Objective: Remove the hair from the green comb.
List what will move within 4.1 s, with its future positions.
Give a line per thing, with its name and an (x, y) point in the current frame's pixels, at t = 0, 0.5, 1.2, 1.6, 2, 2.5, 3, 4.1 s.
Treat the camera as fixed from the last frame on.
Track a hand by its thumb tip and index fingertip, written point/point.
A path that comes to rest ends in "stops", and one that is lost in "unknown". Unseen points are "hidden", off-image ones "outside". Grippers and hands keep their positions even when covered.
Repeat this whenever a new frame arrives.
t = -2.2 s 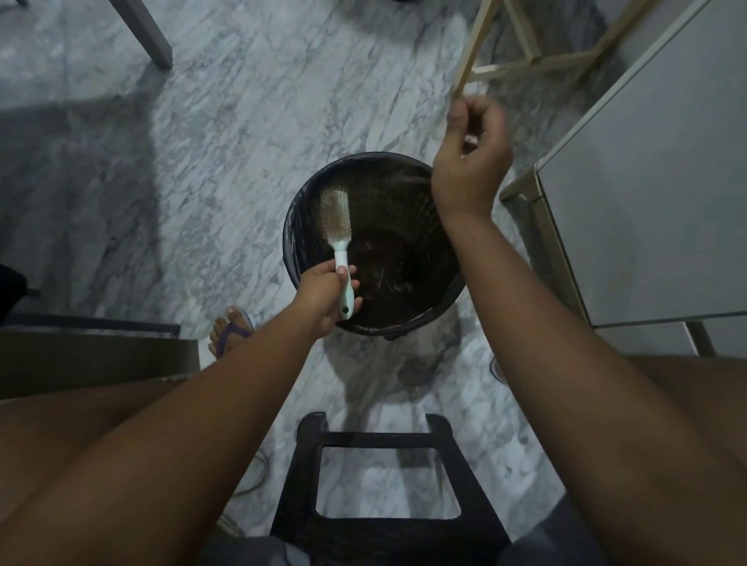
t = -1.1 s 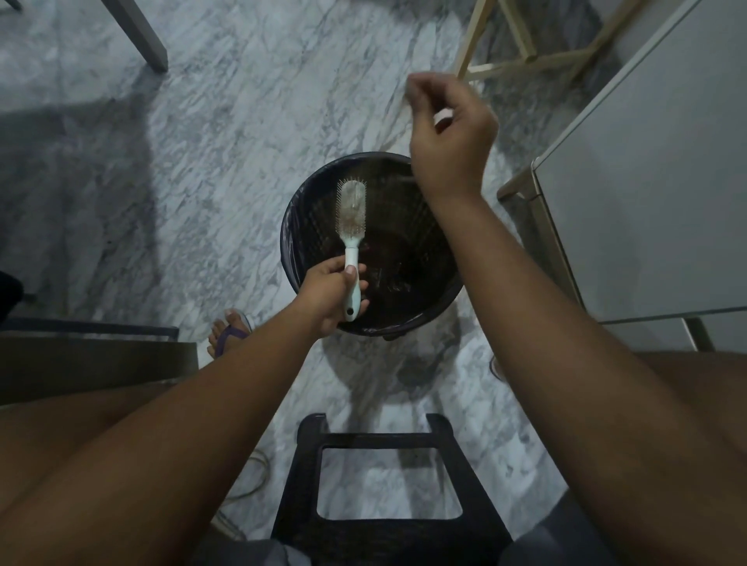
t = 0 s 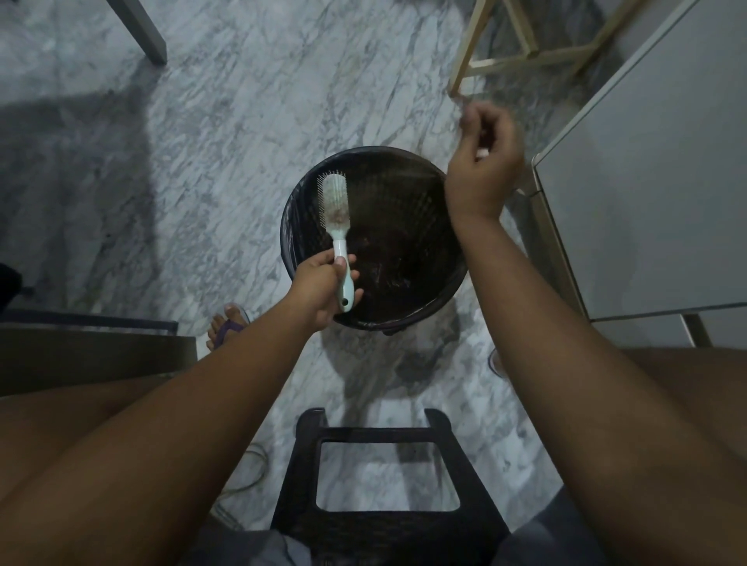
mint green hairbrush: (338, 236) (349, 234) (347, 225) (345, 233) (350, 226) (334, 222) (341, 220) (356, 226)
left hand: (345, 262)/(354, 258) (350, 261)/(356, 253) (347, 255)/(357, 244) (342, 258)/(353, 253) (348, 251)/(359, 246) (339, 249)/(354, 243) (342, 247)/(354, 245) (358, 248)/(365, 241)
right hand: (475, 114)/(466, 120) (363, 221)/(365, 195) (415, 250)/(412, 249) (380, 259)/(401, 185) (380, 230)/(377, 229) (420, 250)/(416, 248) (366, 242)/(392, 185) (359, 204)/(376, 180)

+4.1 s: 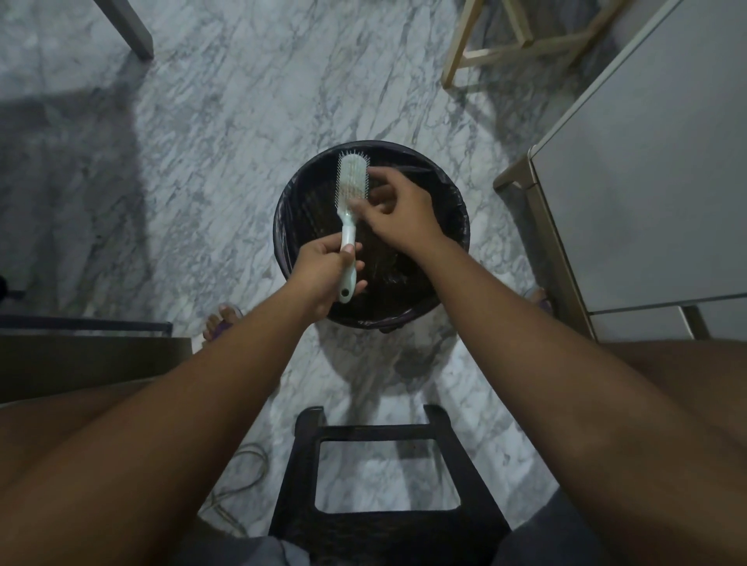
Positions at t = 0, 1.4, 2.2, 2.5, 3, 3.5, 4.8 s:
mint green hairbrush: (349, 223) (345, 224) (338, 228) (338, 225) (355, 230) (356, 243) (335, 211)
left hand: (352, 245)/(359, 238) (345, 247)/(349, 234) (339, 252)/(345, 239) (339, 250)/(346, 237) (355, 255)/(358, 238) (354, 267)/(360, 249) (338, 236)/(346, 228)
right hand: (352, 200)/(369, 175) (356, 180)/(391, 143) (391, 152)/(391, 153) (396, 232)/(403, 201) (340, 193)/(374, 155) (371, 190)/(377, 190) (377, 240)/(373, 245)

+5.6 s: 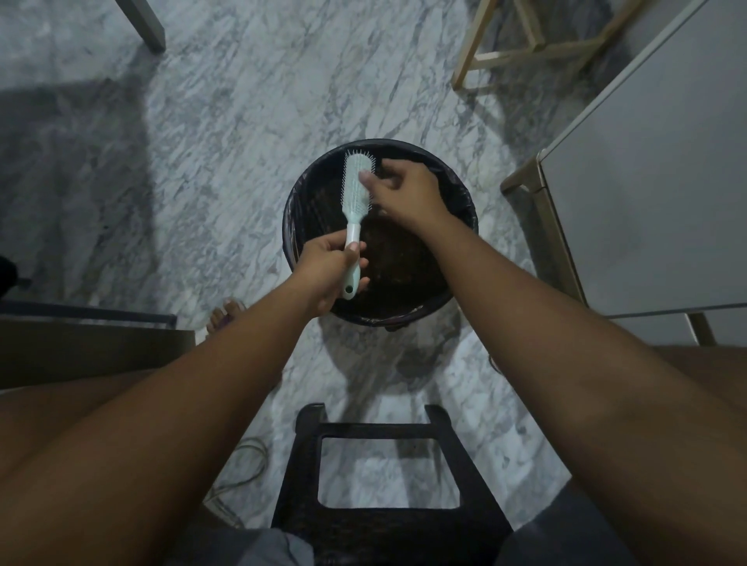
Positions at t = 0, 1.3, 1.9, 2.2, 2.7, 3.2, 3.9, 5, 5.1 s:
mint green hairbrush: (354, 223) (371, 239) (358, 238) (368, 238) (366, 246) (369, 248) (358, 234) (363, 239) (364, 240)
left hand: (356, 245)/(362, 236) (373, 267)/(378, 253) (363, 265)/(367, 250) (372, 267)/(375, 249) (367, 277)/(374, 256) (367, 282)/(373, 254) (361, 267)/(371, 246) (363, 274)/(372, 251) (364, 273)/(373, 251)
right hand: (360, 179)/(377, 172) (371, 204)/(382, 197) (383, 204)/(393, 191) (348, 214)/(381, 175) (405, 174)/(402, 173) (373, 166)/(374, 174) (373, 187)/(371, 203) (382, 188)/(383, 195) (386, 184)/(388, 197)

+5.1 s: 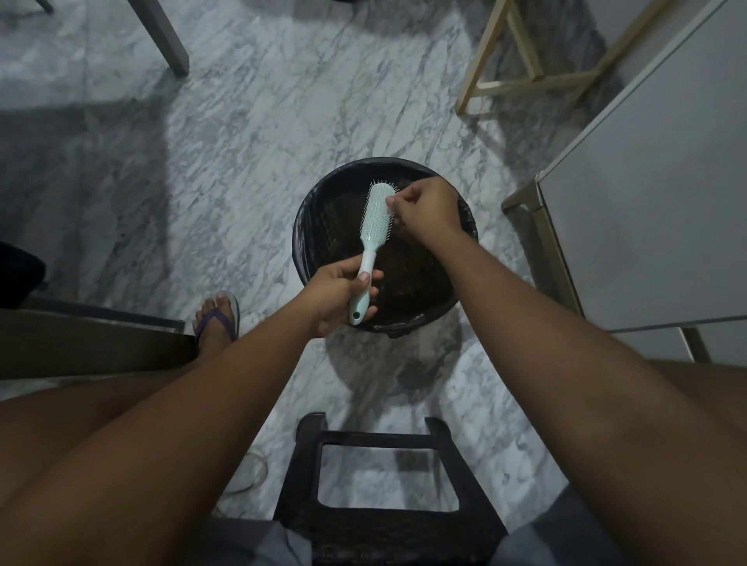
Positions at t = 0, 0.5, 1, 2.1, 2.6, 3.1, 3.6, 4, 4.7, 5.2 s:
mint green hairbrush: (370, 249) (364, 241) (373, 240) (365, 243) (369, 244) (377, 249) (364, 238) (360, 236) (356, 238) (362, 228)
left hand: (369, 279)/(378, 259) (367, 272)/(374, 251) (377, 268)/(384, 251) (367, 274)/(374, 252) (369, 275)/(375, 254) (373, 284)/(384, 263) (369, 269)/(377, 249) (363, 265)/(373, 247) (359, 265)/(365, 252) (365, 251)/(368, 246)
right hand: (392, 197)/(393, 209) (362, 214)/(376, 199) (385, 191)/(383, 198) (358, 218)/(373, 195) (411, 170)/(404, 172) (391, 168)/(394, 186) (367, 199)/(378, 200) (397, 202)/(404, 227) (421, 226)/(422, 218) (425, 193)/(443, 178)

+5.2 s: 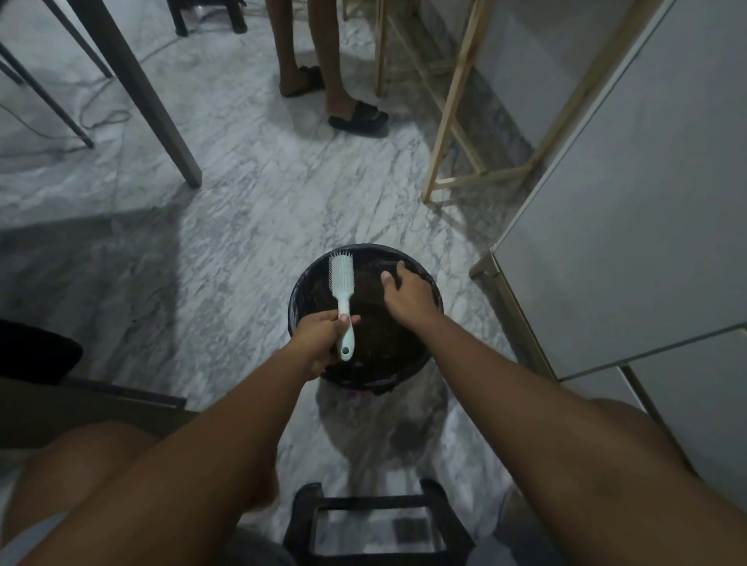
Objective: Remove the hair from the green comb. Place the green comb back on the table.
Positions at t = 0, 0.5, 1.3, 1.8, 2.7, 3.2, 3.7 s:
mint green hairbrush: (343, 301) (349, 299) outside hidden hidden hidden hidden
left hand: (346, 320)/(349, 315) (354, 316)/(356, 317) outside unknown
right hand: (388, 273)/(403, 260) (385, 265)/(391, 263) outside unknown

